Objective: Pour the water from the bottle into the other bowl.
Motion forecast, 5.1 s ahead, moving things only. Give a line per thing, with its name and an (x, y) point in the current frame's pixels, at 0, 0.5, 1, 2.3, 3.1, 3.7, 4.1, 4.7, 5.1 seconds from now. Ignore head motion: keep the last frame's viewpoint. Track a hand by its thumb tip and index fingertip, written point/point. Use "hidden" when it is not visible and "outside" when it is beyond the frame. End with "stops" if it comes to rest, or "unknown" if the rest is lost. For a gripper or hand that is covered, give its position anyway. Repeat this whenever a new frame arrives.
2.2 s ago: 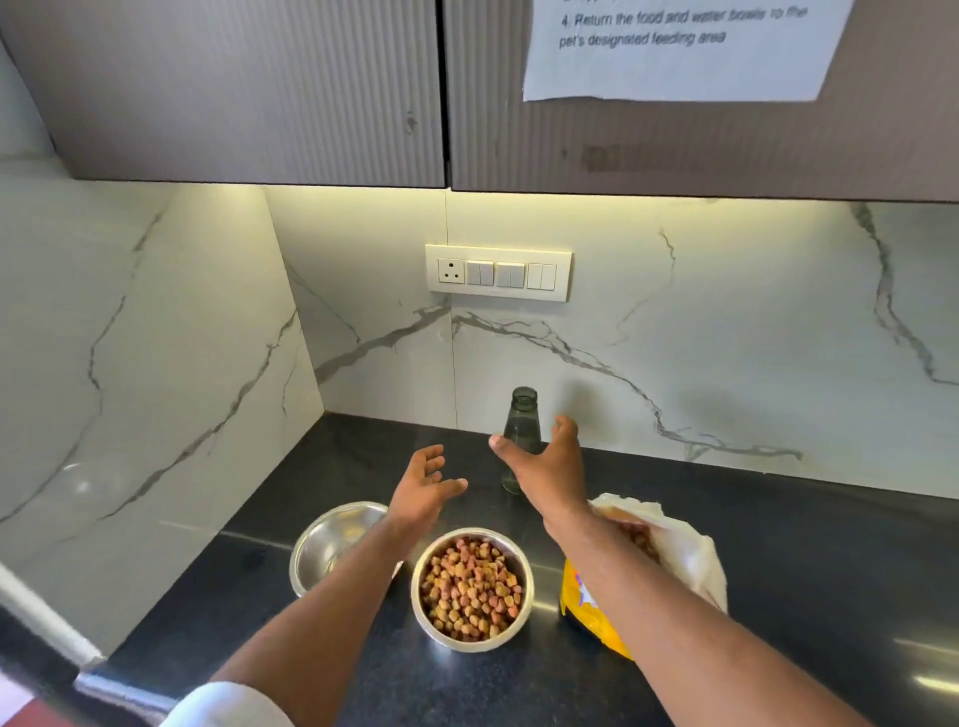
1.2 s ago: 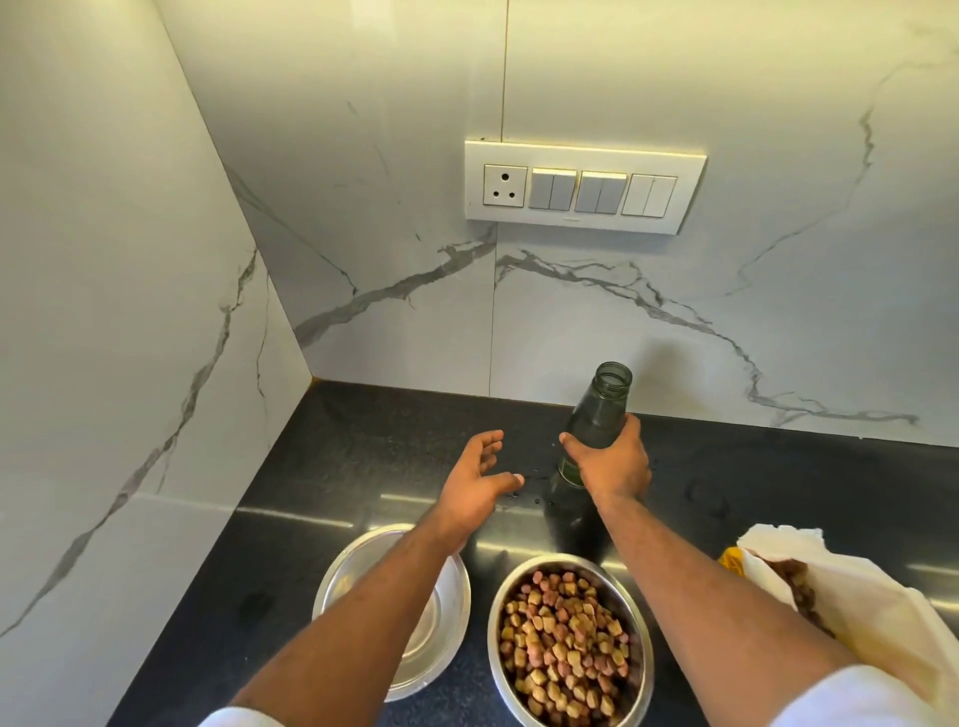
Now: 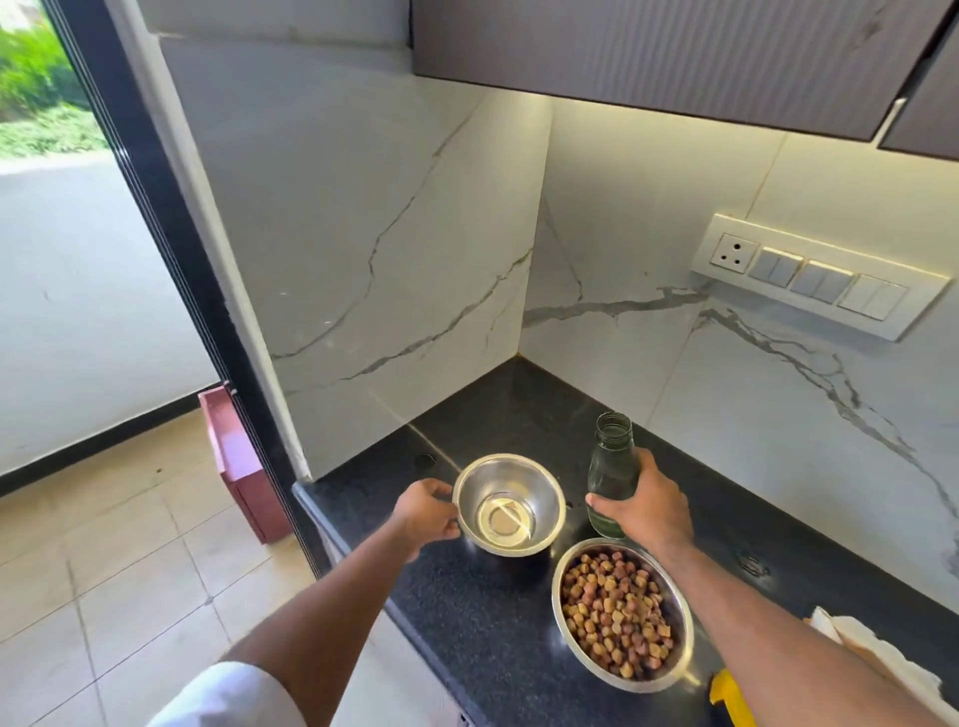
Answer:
dark green bottle: (611, 477) (624, 474) (641, 479) (644, 474) (651, 472) (653, 469) stops
steel water bowl: (509, 505) (533, 482) (540, 478) stops
left hand: (456, 516)/(452, 499) (493, 487)/(486, 455) (503, 473)/(498, 444) (502, 473)/(503, 445) stops
right hand: (582, 500)/(621, 459) (600, 504)/(632, 460) (626, 512)/(639, 455) (647, 506)/(644, 447) (655, 503)/(648, 446) (659, 502)/(651, 443) stops

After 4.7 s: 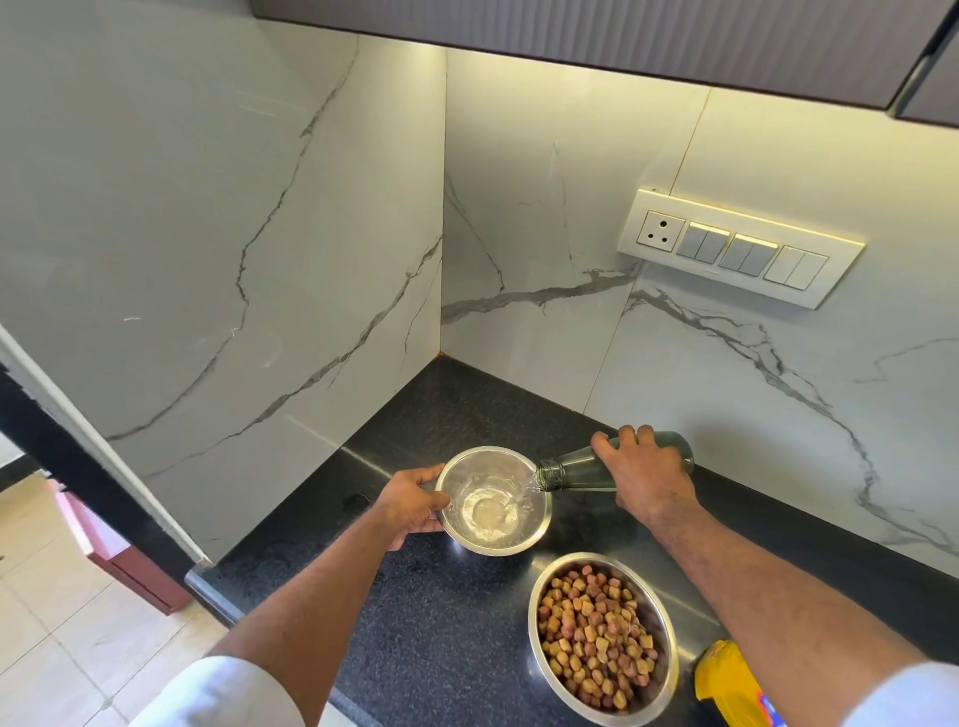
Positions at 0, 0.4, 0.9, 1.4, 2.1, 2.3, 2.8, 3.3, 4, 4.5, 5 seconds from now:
dark green bottle: (611, 465) (611, 463) (609, 461) (608, 460) (610, 454) (609, 453) (608, 449) (607, 448) (607, 446) (608, 452) (633, 463)
right hand: (622, 497)/(603, 437) (621, 497)/(603, 437) (620, 495)/(600, 435) (623, 496)/(601, 434) (622, 492)/(599, 429) (624, 490)/(597, 427) (622, 483)/(596, 422) (619, 480)/(595, 421) (624, 477)/(596, 417) (618, 484)/(597, 423) (602, 486)/(648, 454)

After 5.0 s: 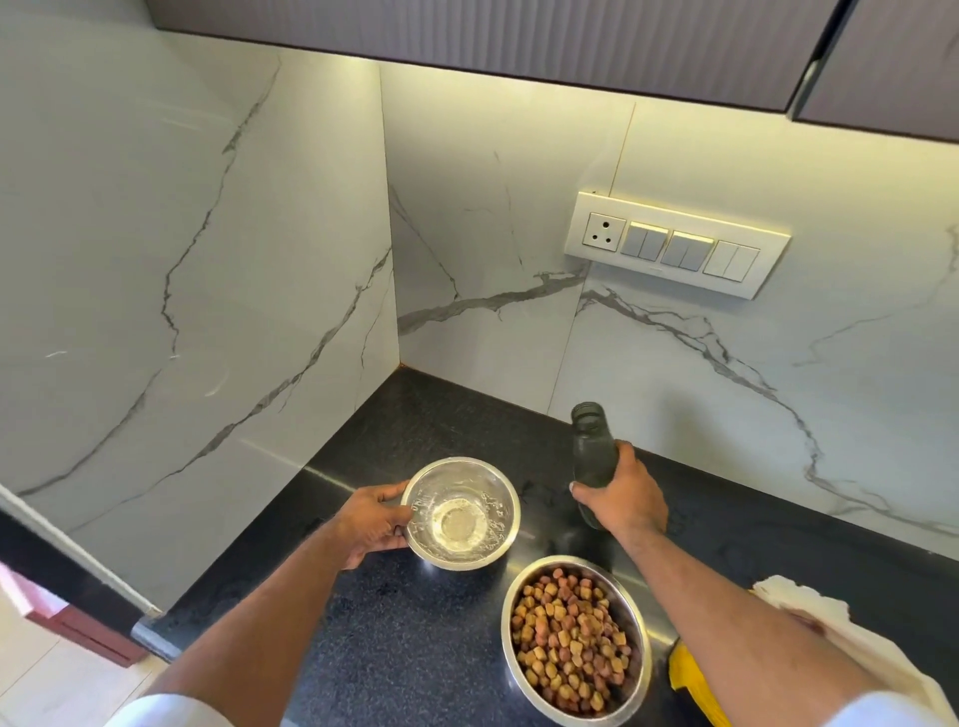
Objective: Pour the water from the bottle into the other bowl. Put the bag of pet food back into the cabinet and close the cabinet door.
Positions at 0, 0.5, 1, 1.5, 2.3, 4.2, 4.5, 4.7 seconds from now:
dark green bottle: (595, 462) (623, 463) stops
left hand: (421, 525)/(423, 495) (419, 522)/(424, 495) (416, 533)/(414, 501) (445, 424)/(432, 395) (534, 152)/(380, 31) unknown
right hand: (567, 487)/(610, 451) (591, 477)/(638, 460) (591, 469)/(652, 459) (603, 376)/(683, 361) (719, 42)/(715, 70) unknown

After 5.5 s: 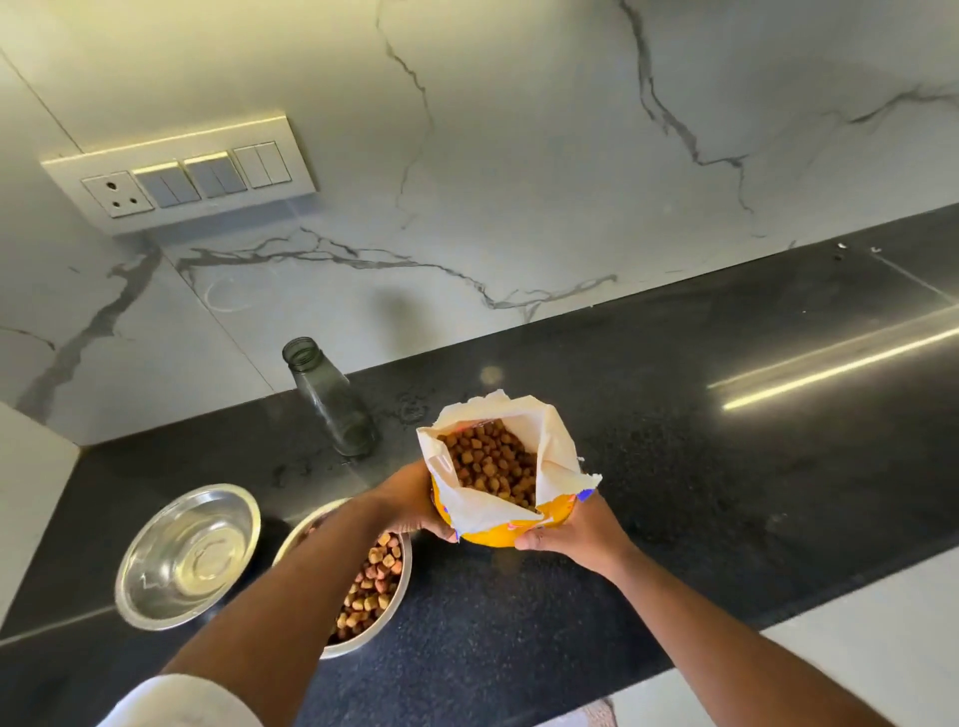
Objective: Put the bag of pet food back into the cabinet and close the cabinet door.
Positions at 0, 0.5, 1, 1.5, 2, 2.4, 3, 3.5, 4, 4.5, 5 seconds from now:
yellow pet food bag: (502, 472) (480, 463) (209, 441) hidden hidden hidden hidden hidden hidden hidden hidden
left hand: (456, 543)/(462, 482) (434, 513)/(437, 464) (163, 518)/(174, 434) unknown
right hand: (515, 541)/(531, 479) (495, 526)/(518, 456) (234, 545)/(298, 411) unknown

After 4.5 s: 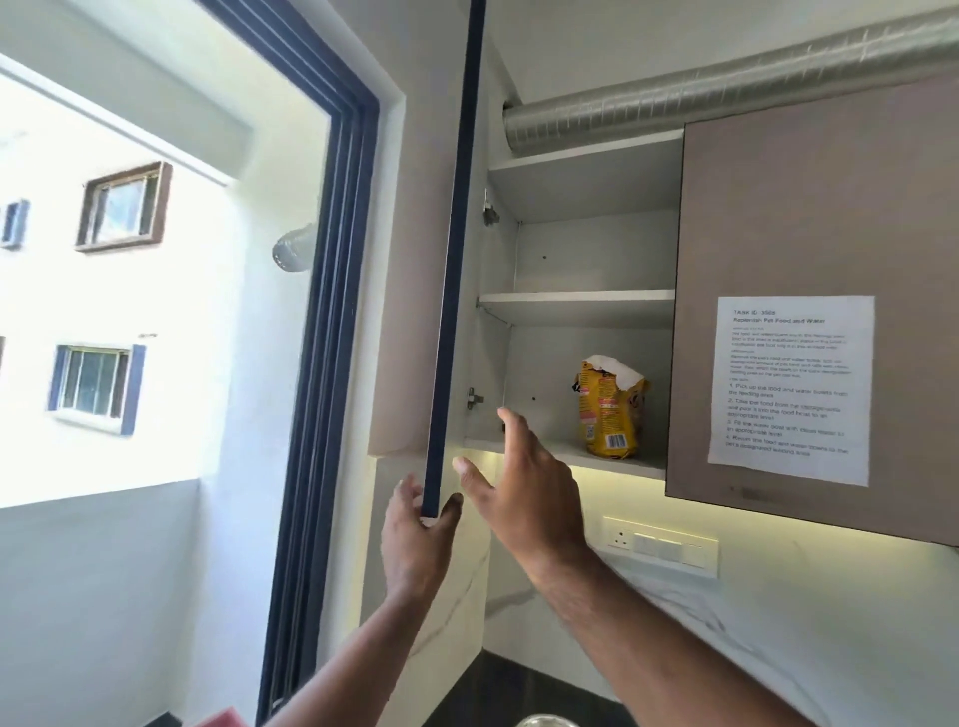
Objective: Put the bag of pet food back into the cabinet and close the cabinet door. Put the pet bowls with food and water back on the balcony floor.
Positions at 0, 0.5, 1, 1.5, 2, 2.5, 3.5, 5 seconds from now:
steel water bowl: (547, 721) (547, 721) (547, 721) (547, 721) (547, 721) (547, 721) outside outside
cabinet door labelled WS 19: (457, 262) (510, 278) (559, 307) (557, 321) (553, 347) (545, 419) hidden hidden
left hand: (457, 496)/(426, 477) (543, 516)/(515, 458) (643, 515)/(615, 462) (641, 496)/(624, 457) (633, 510)/(622, 473) (581, 620)/(570, 596) outside outside
right hand: (455, 455)/(502, 403) (505, 444)/(535, 389) (622, 460)/(635, 411) (643, 453)/(655, 411) (644, 465)/(657, 424) (651, 613)/(680, 576) outside outside

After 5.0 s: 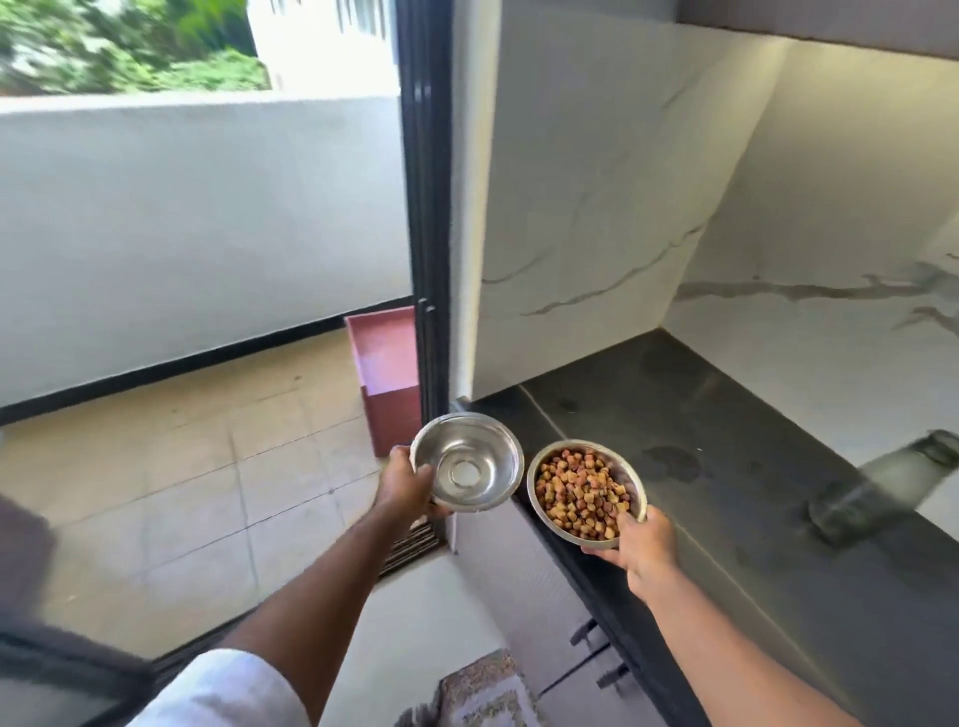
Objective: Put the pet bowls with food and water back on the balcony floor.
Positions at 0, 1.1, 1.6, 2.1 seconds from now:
steel water bowl: (466, 462) (209, 469) (237, 490) (261, 530)
steel bowl of kibble: (584, 493) (315, 434) (316, 458) (325, 504)
left hand: (430, 473)/(426, 460) (168, 492)/(158, 485) (211, 509)/(201, 503) (242, 547)/(232, 542)
right hand: (620, 519)/(621, 507) (345, 445)/(345, 433) (340, 467)/(334, 452) (346, 514)/(342, 502)

